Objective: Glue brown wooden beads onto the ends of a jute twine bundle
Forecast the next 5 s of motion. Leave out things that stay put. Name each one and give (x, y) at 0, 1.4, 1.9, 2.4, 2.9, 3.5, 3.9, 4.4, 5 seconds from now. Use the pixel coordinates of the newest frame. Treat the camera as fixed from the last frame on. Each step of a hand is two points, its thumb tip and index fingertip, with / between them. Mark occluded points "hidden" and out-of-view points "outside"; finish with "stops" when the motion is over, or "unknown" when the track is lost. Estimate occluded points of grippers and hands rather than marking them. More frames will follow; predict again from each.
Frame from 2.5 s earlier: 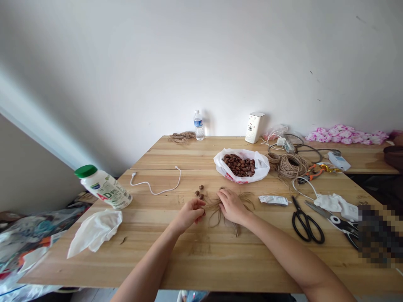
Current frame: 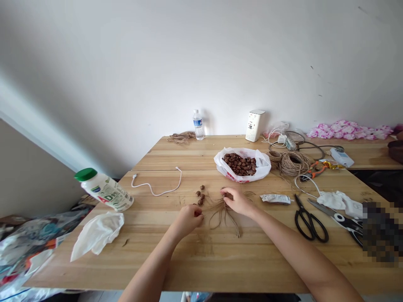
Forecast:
left hand: (201, 216)/(201, 223) (202, 220)/(204, 215) (204, 212)/(205, 212) (194, 200)/(200, 196) (201, 200)/(204, 199) (203, 200)/(205, 199) (201, 199)/(203, 198) (183, 191)/(185, 189) (190, 193)/(192, 192)
right hand: (226, 197)/(220, 193) (235, 226)/(234, 232) (252, 186)/(250, 189) (248, 169)/(242, 167) (245, 170)/(241, 169) (250, 170)/(247, 170) (247, 171)/(246, 174) (249, 167)/(245, 167) (246, 166)/(247, 167)

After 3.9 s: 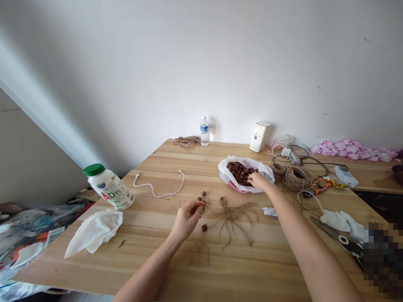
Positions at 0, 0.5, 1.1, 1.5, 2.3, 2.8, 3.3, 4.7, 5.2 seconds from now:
dark brown bead half: hidden hidden hidden hidden hidden (246, 199) hidden (237, 242) (234, 244)
dark brown bead half: hidden hidden hidden hidden hidden (249, 202) hidden (241, 242) (237, 244)
left hand: (203, 206)/(205, 205) (187, 196)/(188, 194) (193, 199)/(195, 197) (194, 199)/(196, 198) (198, 200)/(199, 200) (211, 212)/(217, 219) (233, 238)/(235, 238) (237, 251)/(242, 247) (233, 245)/(242, 238)
right hand: (249, 181)/(248, 184) (252, 177)/(248, 177) (250, 176)/(250, 177) (253, 177)/(250, 176) (252, 174)/(254, 176) (244, 193)/(236, 194) (236, 238)/(223, 228) (237, 247)/(225, 231) (237, 252)/(227, 224)

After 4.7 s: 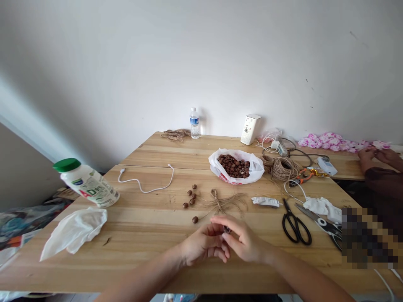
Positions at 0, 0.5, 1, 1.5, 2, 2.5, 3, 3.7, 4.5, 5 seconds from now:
glue tube: (266, 201) (266, 201) (266, 201) (262, 201) (256, 191) (225, 198) (221, 200) (220, 199) (225, 199) (225, 199)
dark brown bead half: (226, 231) (223, 233) (217, 221) (218, 218) (219, 223) stops
dark brown bead half: (229, 230) (225, 232) (242, 224) (258, 216) stops
left hand: (226, 239)/(231, 235) (222, 233)/(231, 226) (220, 226)/(221, 218) (217, 222)/(219, 213) (218, 228)/(222, 216) (219, 229)/(222, 219) (220, 229)/(223, 224) stops
right hand: (226, 235)/(215, 221) (226, 240)/(216, 214) (254, 218)/(247, 221) (268, 204)/(262, 202) (254, 196)/(257, 188) (228, 185)/(231, 196) (227, 185)/(228, 200) (229, 185)/(230, 201) stops

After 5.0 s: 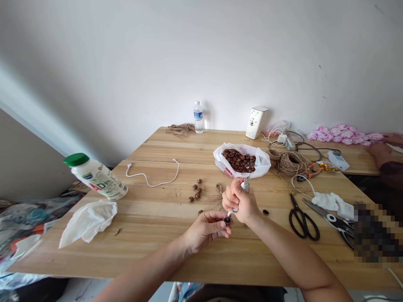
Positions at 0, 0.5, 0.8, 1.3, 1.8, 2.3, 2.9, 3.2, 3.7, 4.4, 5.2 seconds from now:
left hand: (226, 225)/(230, 218) (225, 224)/(229, 216) (225, 224)/(229, 217) (226, 224)/(229, 219) (224, 224)/(229, 219) (224, 224)/(229, 218) (225, 224)/(229, 221) (224, 223)/(229, 220) (225, 223)/(228, 221) (225, 223)/(228, 222) (226, 224)/(230, 227)
right hand: (236, 183)/(238, 196) (237, 183)/(238, 193) (237, 184)/(238, 194) (236, 186)/(239, 196) (236, 187)/(239, 199) (234, 190)/(237, 199) (236, 188)/(238, 198) (233, 191)/(236, 201) (232, 190)/(235, 202) (231, 190)/(233, 201) (233, 186)/(235, 199)

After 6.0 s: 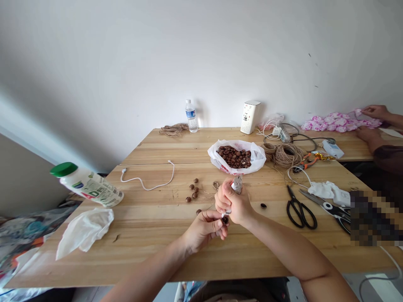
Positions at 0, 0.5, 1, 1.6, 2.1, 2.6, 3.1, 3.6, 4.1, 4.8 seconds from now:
glue tube: (234, 193) (236, 192) (315, 157) (274, 190) stops
knotted jute twine bundle: (216, 185) (216, 185) (216, 185) (216, 185) (219, 195) stops
dark brown bead half: (225, 220) (225, 220) (188, 198) (189, 192) (202, 208) (203, 207) (205, 204) (208, 200) (211, 201) (212, 204)
left hand: (224, 222)/(227, 223) (224, 223)/(227, 222) (187, 204)/(190, 195) (186, 196)/(190, 193) (200, 213)/(205, 205) (200, 214)/(203, 200) (203, 210)/(205, 199) (208, 203)/(208, 196) (210, 206)/(210, 198) (211, 207)/(211, 200)
right hand: (224, 184)/(228, 195) (228, 181)/(231, 193) (309, 156)/(297, 155) (241, 192)/(238, 193) (215, 216)/(214, 219) (223, 211)/(215, 214) (217, 205)/(216, 209) (217, 202)/(215, 206) (217, 202)/(216, 205) (217, 205)/(217, 209)

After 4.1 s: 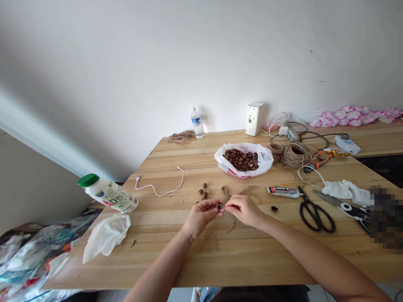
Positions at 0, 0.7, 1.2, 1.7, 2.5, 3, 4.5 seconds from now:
dark brown bead half: (275, 209) (275, 209) (275, 209) (275, 209) (275, 209) (275, 209) (244, 205)
right hand: (226, 206)/(225, 209) (226, 209)/(227, 213) (227, 210)/(227, 210) (227, 210)/(224, 211) (228, 211)/(224, 212) (262, 188)/(256, 187) (248, 208)/(240, 198)

